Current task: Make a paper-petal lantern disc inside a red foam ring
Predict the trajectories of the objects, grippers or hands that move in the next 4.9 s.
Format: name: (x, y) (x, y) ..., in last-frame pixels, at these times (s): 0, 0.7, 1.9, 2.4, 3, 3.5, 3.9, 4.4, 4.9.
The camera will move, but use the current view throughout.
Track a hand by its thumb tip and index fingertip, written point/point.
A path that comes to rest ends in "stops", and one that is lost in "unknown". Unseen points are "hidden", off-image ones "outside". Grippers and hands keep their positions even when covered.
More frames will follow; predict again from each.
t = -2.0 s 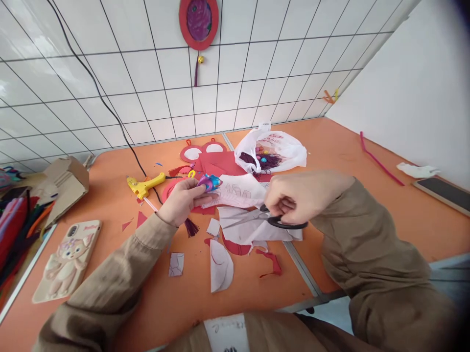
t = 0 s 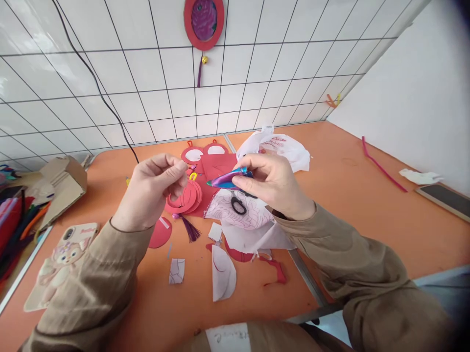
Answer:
shiny blue and pink paper petals: hidden (230, 209) (234, 191) (229, 193) (232, 195) (231, 191) (229, 186) (225, 188) (217, 181)
left hand: (194, 164)/(184, 175) (231, 192)/(223, 213) (226, 200)/(220, 207) (221, 187)/(216, 205) (225, 193)/(218, 206) (228, 191)/(219, 202) (222, 188)/(217, 199) (226, 194)/(212, 198) (225, 191)/(216, 195)

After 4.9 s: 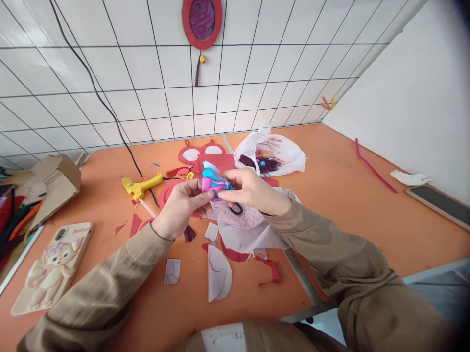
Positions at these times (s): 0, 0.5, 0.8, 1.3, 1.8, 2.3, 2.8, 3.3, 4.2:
shiny blue and pink paper petals: (214, 180) (207, 178) (209, 179) (203, 179) (198, 176) (203, 180) (212, 185) (217, 193) (218, 194)
left hand: (221, 191)/(212, 194) (209, 183)/(200, 192) (209, 186)/(203, 199) (196, 193)/(219, 174) (209, 181)/(207, 187) (213, 184)/(206, 191) (215, 187)/(204, 190) (215, 187)/(204, 195) (215, 188)/(205, 195)
right hand: (216, 195)/(225, 194) (247, 157)/(229, 189) (221, 191)/(227, 192) (226, 175)/(237, 181) (217, 187)/(220, 181) (216, 186)/(215, 178) (218, 185)/(212, 174) (221, 181)/(235, 186) (219, 185)/(222, 187)

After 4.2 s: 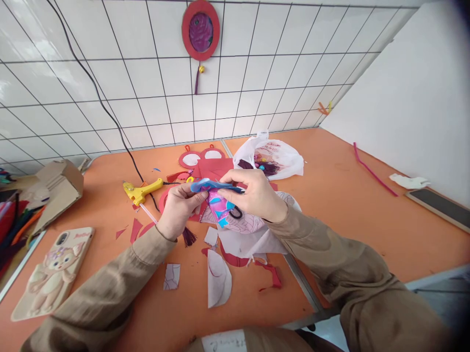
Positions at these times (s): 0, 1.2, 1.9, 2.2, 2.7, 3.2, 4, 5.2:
shiny blue and pink paper petals: (217, 198) (221, 193) (219, 201) (220, 202) (221, 208) (224, 217) (223, 211) (229, 216)
left hand: (214, 193)/(204, 200) (211, 192)/(204, 190) (208, 192)/(205, 187) (209, 192)/(206, 189) (212, 197)/(209, 197) (223, 205)/(220, 204) (226, 212)/(219, 204) (228, 210)/(219, 214)
right hand: (218, 189)/(221, 192) (220, 182)/(229, 184) (228, 191)/(228, 188) (232, 190)/(229, 191) (242, 182)/(233, 187) (213, 205)/(220, 211) (214, 196)/(232, 207) (219, 194)/(221, 198)

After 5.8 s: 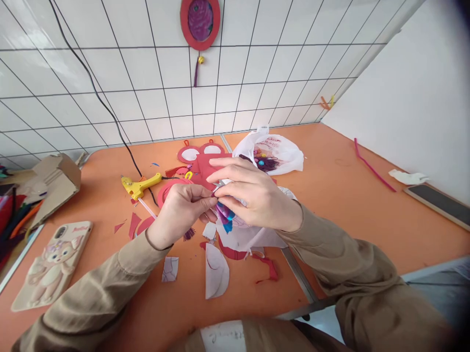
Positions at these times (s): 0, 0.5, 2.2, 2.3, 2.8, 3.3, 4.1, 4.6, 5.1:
shiny blue and pink paper petals: (225, 213) (227, 218) (201, 188) (197, 192) (199, 201) (202, 213) (203, 208) (200, 208) (198, 208)
left hand: (223, 201)/(219, 208) (224, 208)/(221, 215) (192, 187)/(185, 194) (191, 196)/(184, 201) (195, 210)/(192, 213) (201, 223)/(199, 228) (202, 221)/(203, 220) stops
right hand: (220, 191)/(220, 204) (226, 195)/(230, 210) unknown

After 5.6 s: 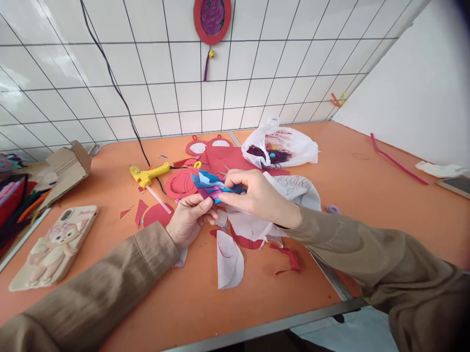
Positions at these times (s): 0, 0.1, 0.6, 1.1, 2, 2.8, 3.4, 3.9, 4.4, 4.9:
shiny blue and pink paper petals: (211, 186) (212, 186) (212, 187) (213, 186) (211, 185) (213, 192) (213, 188) (211, 193) stops
left hand: (216, 198)/(216, 206) (216, 198)/(215, 206) (216, 199)/(218, 203) (225, 205)/(223, 203) (214, 198)/(217, 202) (221, 202)/(223, 216) (219, 200)/(219, 207) (220, 203)/(217, 202) (221, 204)/(218, 201) (228, 212)/(220, 208)
right hand: (216, 194)/(232, 198) (217, 194)/(233, 198) (218, 194)/(235, 198) (219, 191)/(235, 196) (222, 194)/(235, 199) (227, 170)/(231, 194) (219, 196)/(229, 196) (220, 201)/(225, 201) stops

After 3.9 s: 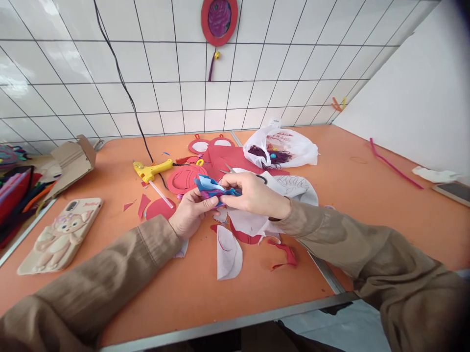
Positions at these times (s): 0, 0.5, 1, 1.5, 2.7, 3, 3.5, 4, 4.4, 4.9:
shiny blue and pink paper petals: (213, 189) (211, 192) (212, 192) (214, 191) (233, 211) (236, 219) (236, 230) (231, 212) (220, 192) (218, 189)
left hand: (222, 197)/(218, 197) (223, 199)/(219, 197) (229, 207)/(221, 204) (229, 207)/(222, 200) (232, 216)/(228, 225) (233, 225)/(231, 235) (237, 235)/(236, 243) (230, 219)/(226, 228) (222, 197)/(219, 207) (225, 198)/(219, 205)
right hand: (221, 197)/(227, 197) (220, 198)/(224, 198) (219, 200)/(226, 198) (219, 196)/(225, 197) (226, 196)/(216, 196) (223, 202)/(217, 204) (220, 208)/(219, 212) (216, 189)/(224, 198) (222, 171)/(229, 206) (219, 200)/(230, 206)

